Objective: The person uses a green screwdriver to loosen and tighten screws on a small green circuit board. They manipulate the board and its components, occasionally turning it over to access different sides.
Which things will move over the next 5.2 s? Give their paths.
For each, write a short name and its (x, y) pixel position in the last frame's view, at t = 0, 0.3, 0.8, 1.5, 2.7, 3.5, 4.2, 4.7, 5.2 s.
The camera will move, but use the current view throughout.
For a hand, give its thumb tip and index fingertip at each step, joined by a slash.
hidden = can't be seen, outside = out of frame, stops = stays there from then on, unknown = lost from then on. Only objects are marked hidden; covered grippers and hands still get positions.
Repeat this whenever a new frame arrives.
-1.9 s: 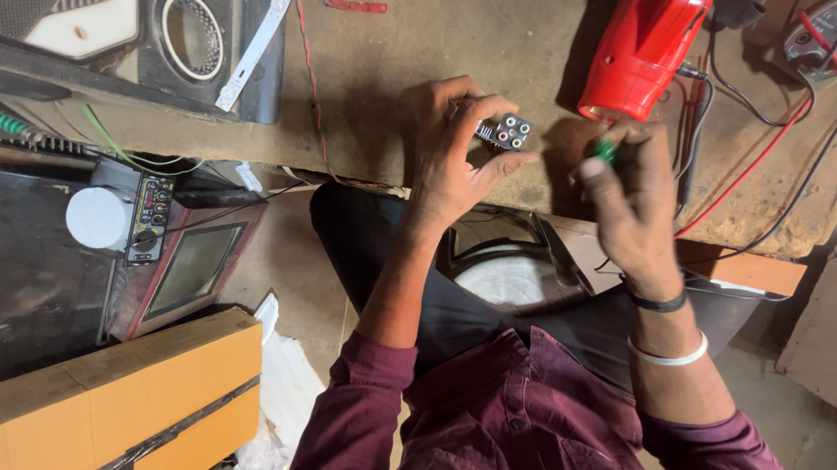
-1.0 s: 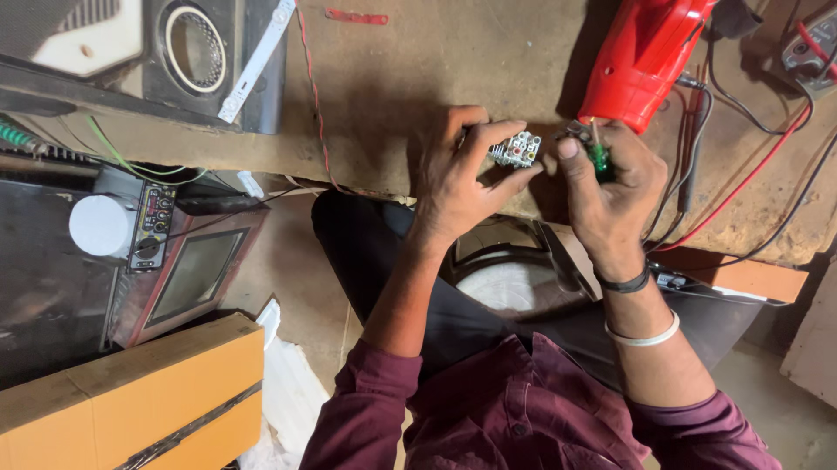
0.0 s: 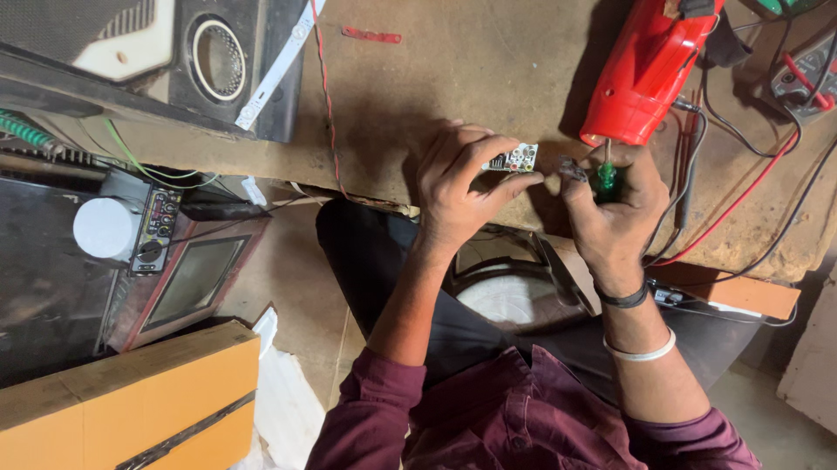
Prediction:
small green circuit board: (511, 158) (522, 159) (522, 158) (524, 141) (536, 122) (557, 143) (547, 164) stops
green screwdriver: (607, 175) (605, 178) (608, 184) (624, 175) (612, 172) (634, 174) (638, 180) (634, 172) (625, 173)
black four-hole socket cover: (572, 168) (566, 169) (566, 169) (569, 162) (557, 157) (577, 160) stops
left hand: (539, 175)/(510, 142) (535, 171)/(520, 136) (536, 172)/(520, 138) (525, 170)/(527, 135) (546, 157)/(548, 148) (560, 175)/(574, 119) (579, 189)/(569, 133) (573, 169)/(571, 136) (572, 162)/(572, 140)
right hand: (575, 168)/(590, 168) (566, 165)/(587, 162) (566, 166)/(589, 167) (589, 161)/(588, 158) (577, 164)/(578, 159) (602, 155)/(612, 149) (594, 155)/(602, 155) (598, 158)/(605, 150) (598, 168)/(600, 145)

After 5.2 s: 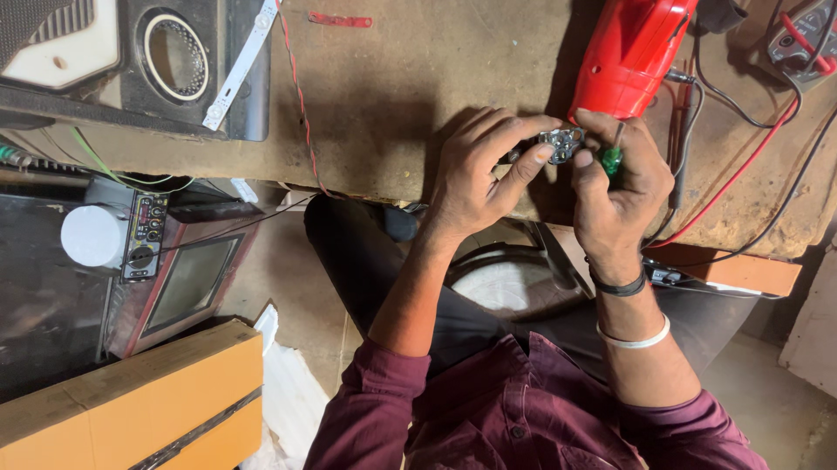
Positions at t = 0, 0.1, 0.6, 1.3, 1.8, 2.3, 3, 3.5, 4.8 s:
small green circuit board: (534, 148) (533, 147) (532, 148) (528, 149) (524, 156) (521, 161) stops
green screwdriver: (612, 157) (613, 160) (607, 164) (608, 154) (603, 150) (589, 153) (591, 154) (592, 154) (579, 155)
black four-hole socket cover: (561, 144) (561, 143) (558, 144) (554, 147) (553, 152) (549, 159) stops
left hand: (553, 149)/(553, 125) (552, 150)/(552, 122) (551, 149)/(550, 125) (546, 147)/(547, 129) (542, 151)/(530, 145) (531, 165)/(526, 147) (529, 166)/(521, 152) (533, 154)/(521, 151) (533, 153)/(528, 142)
right hand: (584, 152)/(585, 127) (580, 152)/(586, 128) (574, 153)/(580, 132) (583, 142)/(577, 128) (581, 147)/(569, 138) (577, 166)/(563, 145) (573, 159)/(564, 142) (568, 151)/(564, 151) (571, 164)/(560, 140)

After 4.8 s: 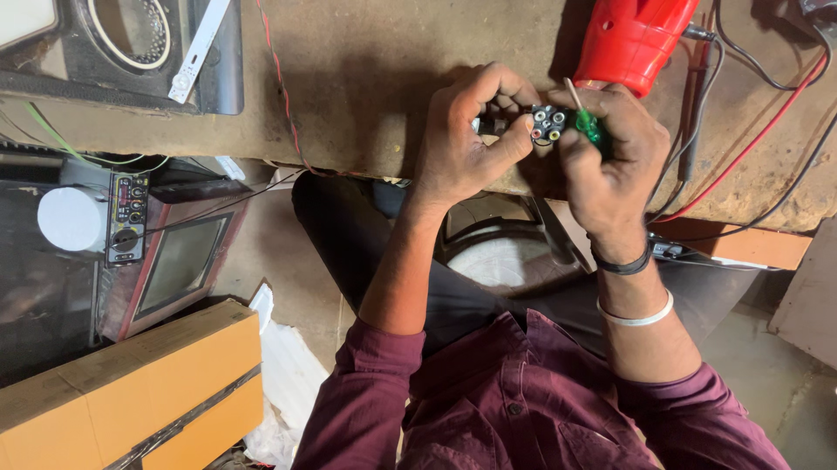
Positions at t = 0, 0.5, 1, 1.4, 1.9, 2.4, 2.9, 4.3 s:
green screwdriver: (585, 121) (596, 113) (603, 108) (597, 119) (599, 112) (596, 118) (592, 117) (601, 122)
black four-hole socket cover: (548, 124) (552, 124) (550, 114) (557, 104) (559, 97) (553, 101) (547, 101) (547, 106)
left hand: (533, 121)/(529, 108) (534, 115)/(521, 111) (532, 106)/(523, 93) (536, 124)/(538, 79) (548, 121)/(543, 77) (542, 122)/(537, 85) (535, 123)/(530, 88) (538, 129)/(532, 90)
right hand: (575, 132)/(564, 105) (579, 116)/(584, 126) (580, 117)/(580, 94) (553, 124)/(580, 83) (565, 116)/(582, 78) (560, 118)/(572, 81) stops

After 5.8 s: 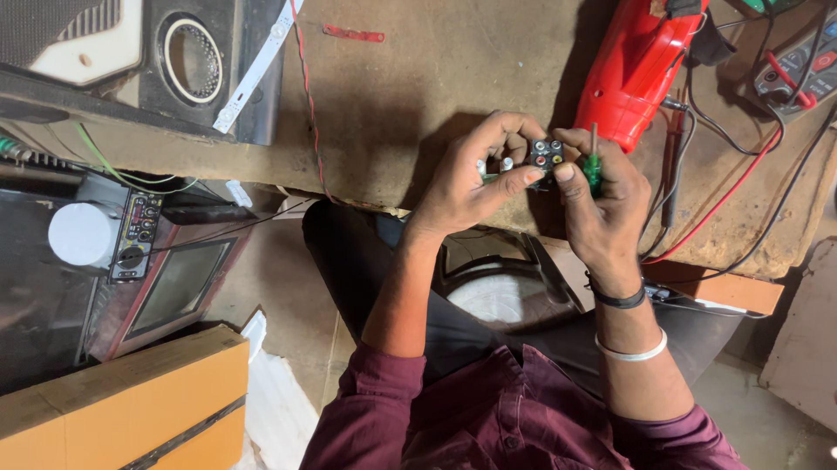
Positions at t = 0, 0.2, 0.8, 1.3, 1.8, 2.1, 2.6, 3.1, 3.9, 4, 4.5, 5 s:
small green circuit board: (518, 166) (520, 162) (501, 132) (509, 141) (523, 147) (522, 149) (520, 149) (519, 147) (514, 144) (516, 145) stops
green screwdriver: (592, 166) (593, 157) (558, 163) (557, 163) (565, 163) (562, 161) (585, 175) (576, 173) (553, 162) (565, 165) (572, 176) (581, 188)
black four-hole socket cover: (547, 154) (549, 148) (509, 108) (526, 123) (540, 130) (539, 131) (539, 131) (537, 129) (532, 126) (536, 128) (535, 126) (537, 133)
left hand: (540, 175)/(538, 139) (543, 171)/(540, 137) (510, 131)/(499, 100) (535, 145)/(509, 112) (548, 152)/(524, 122) (548, 153)/(523, 125) (547, 153)/(521, 125) (544, 148)/(519, 119) (540, 141)/(517, 116) (542, 146)/(518, 119) (540, 149)/(518, 117) (544, 150)/(526, 120)
right hand: (557, 162)/(567, 135) (561, 161)/(568, 134) (552, 167)/(549, 161) (548, 164)/(547, 152) (557, 161)/(554, 152) (567, 168)/(554, 156) (586, 183)/(586, 161) (574, 179)/(567, 156) (544, 174)/(563, 143) (553, 171)/(568, 147) (556, 178)/(566, 154) (562, 189)/(573, 168)

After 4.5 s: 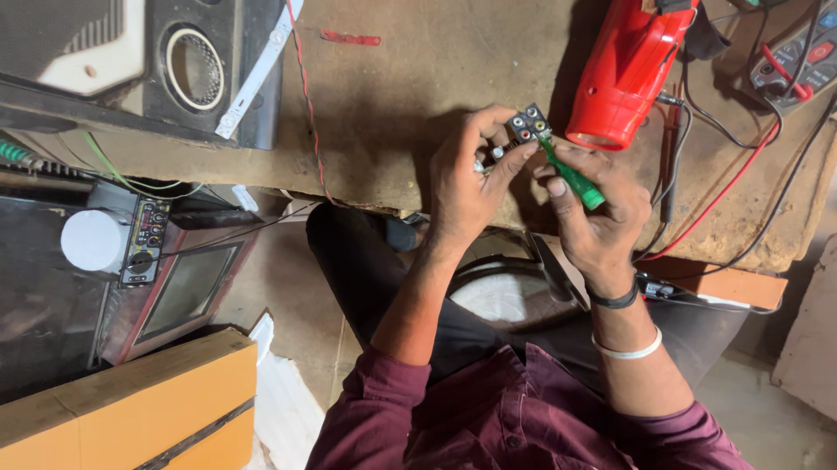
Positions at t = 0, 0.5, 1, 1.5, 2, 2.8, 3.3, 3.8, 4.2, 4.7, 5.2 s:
small green circuit board: (509, 144) (512, 148) (516, 164) (517, 165) (524, 164) (518, 162) (519, 163) (513, 166) (510, 165) (515, 169) (529, 173)
green screwdriver: (566, 172) (576, 185) (615, 172) (593, 165) (603, 166) (602, 165) (598, 161) (577, 165) (574, 165) (589, 167) (598, 166)
black four-hole socket cover: (528, 124) (530, 130) (542, 157) (543, 156) (556, 154) (549, 156) (544, 153) (539, 155) (536, 155) (543, 162) (548, 170)
left hand: (534, 147)/(511, 115) (538, 148)/(519, 118) (536, 173)/(528, 142) (540, 175)/(535, 140) (547, 177)/(533, 143) (538, 167)/(532, 138) (530, 156)/(531, 141) (529, 156)/(527, 142) (523, 152)/(525, 139) (532, 162)/(533, 149) (548, 188)/(554, 146)
right hand: (551, 175)/(560, 151) (557, 185)/(567, 165) (580, 161)/(585, 145) (547, 170)/(561, 138) (559, 165)/(573, 136) (563, 158)/(570, 166) (553, 156)/(574, 158) (548, 168)/(559, 138) (545, 167)/(558, 136) (555, 162)/(566, 153) (566, 167)/(572, 165)

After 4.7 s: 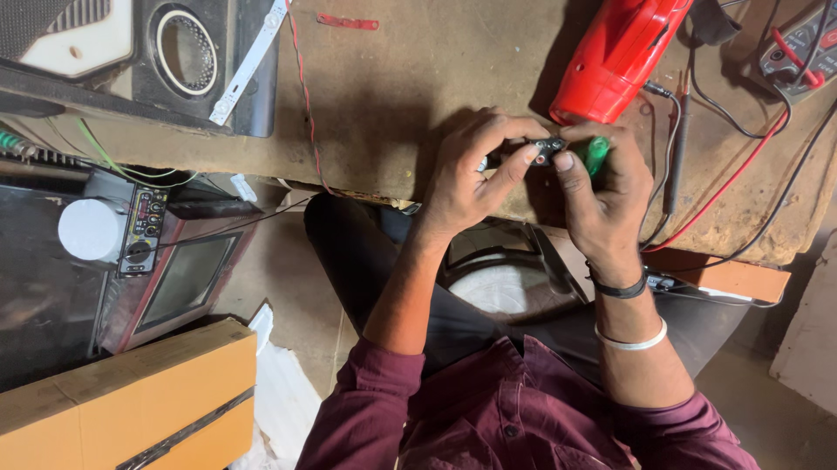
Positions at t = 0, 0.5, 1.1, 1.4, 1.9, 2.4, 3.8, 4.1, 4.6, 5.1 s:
small green circuit board: (518, 157) (532, 161) (520, 134) (494, 149) (496, 158) (517, 150) (508, 177) (504, 176) stops
green screwdriver: (595, 155) (604, 155) (597, 177) (580, 188) (584, 177) (614, 168) (572, 181) stops
black four-hole socket cover: (547, 150) (552, 159) (542, 171) (531, 181) (539, 181) (565, 158) (533, 173) stops
left hand: (535, 149)/(537, 137) (552, 177)/(559, 133) (516, 148)/(537, 125) (504, 151)/(517, 144) (508, 178)/(519, 163) (521, 157)/(506, 132) (513, 189)/(498, 171) stops
right hand: (560, 151)/(571, 141) (571, 155)/(577, 154) (554, 177)/(567, 172) (537, 189)/(555, 175) (520, 196)/(549, 160) (552, 179)/(587, 157) (524, 196)/(544, 153) (528, 195)/(549, 153) (527, 191)/(545, 147) (530, 188)/(550, 148)

